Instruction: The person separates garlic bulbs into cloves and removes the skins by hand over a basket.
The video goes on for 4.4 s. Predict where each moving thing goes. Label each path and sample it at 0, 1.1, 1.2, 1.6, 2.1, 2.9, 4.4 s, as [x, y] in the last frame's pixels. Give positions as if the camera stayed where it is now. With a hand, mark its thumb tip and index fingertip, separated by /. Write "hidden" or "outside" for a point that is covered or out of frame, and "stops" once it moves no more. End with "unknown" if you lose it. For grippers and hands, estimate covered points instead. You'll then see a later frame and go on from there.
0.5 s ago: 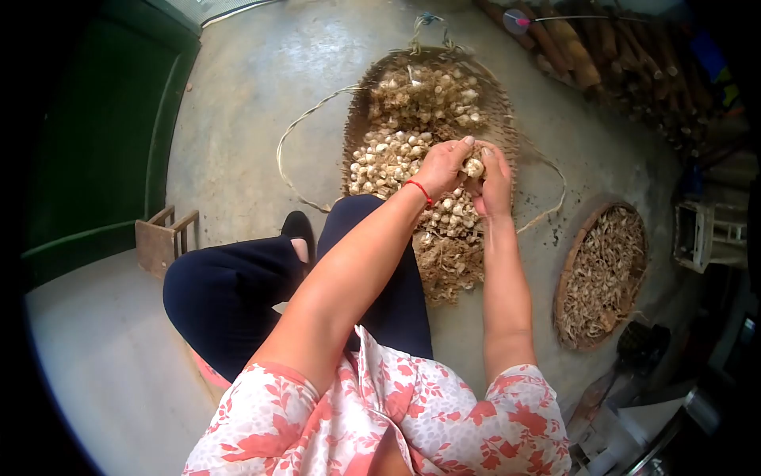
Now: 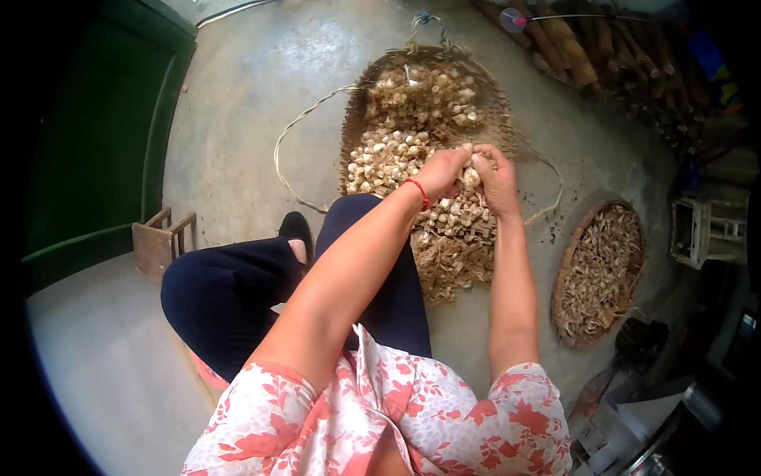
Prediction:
left hand: [468, 146]/[469, 170] [459, 137]/[455, 140] [460, 140]/[455, 143] [473, 162]/[464, 160] [469, 172]/[464, 166] [450, 199]/[446, 196] [466, 232]/[472, 221]
right hand: [472, 156]/[471, 153] [505, 152]/[494, 142] [508, 154]/[498, 145] [496, 151]/[485, 156] [479, 159]/[470, 164] [477, 236]/[477, 226] [478, 229]/[473, 228]

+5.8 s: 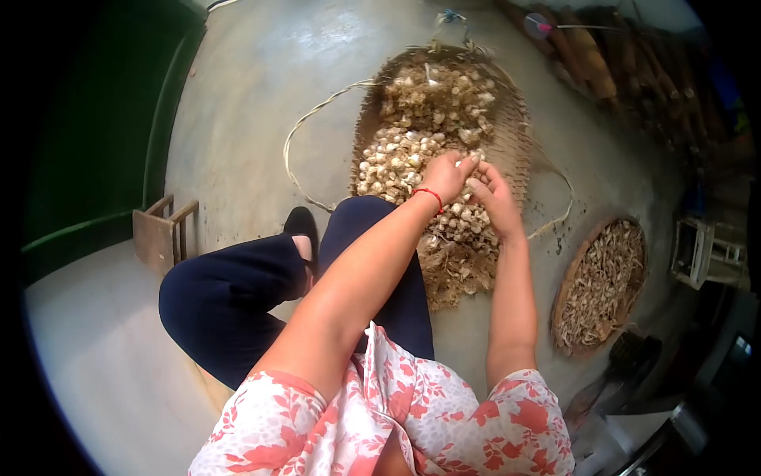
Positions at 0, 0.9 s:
left hand: [472, 157]/[461, 166] [427, 154]/[409, 145]
right hand: [468, 179]/[466, 168] [482, 133]/[487, 123]

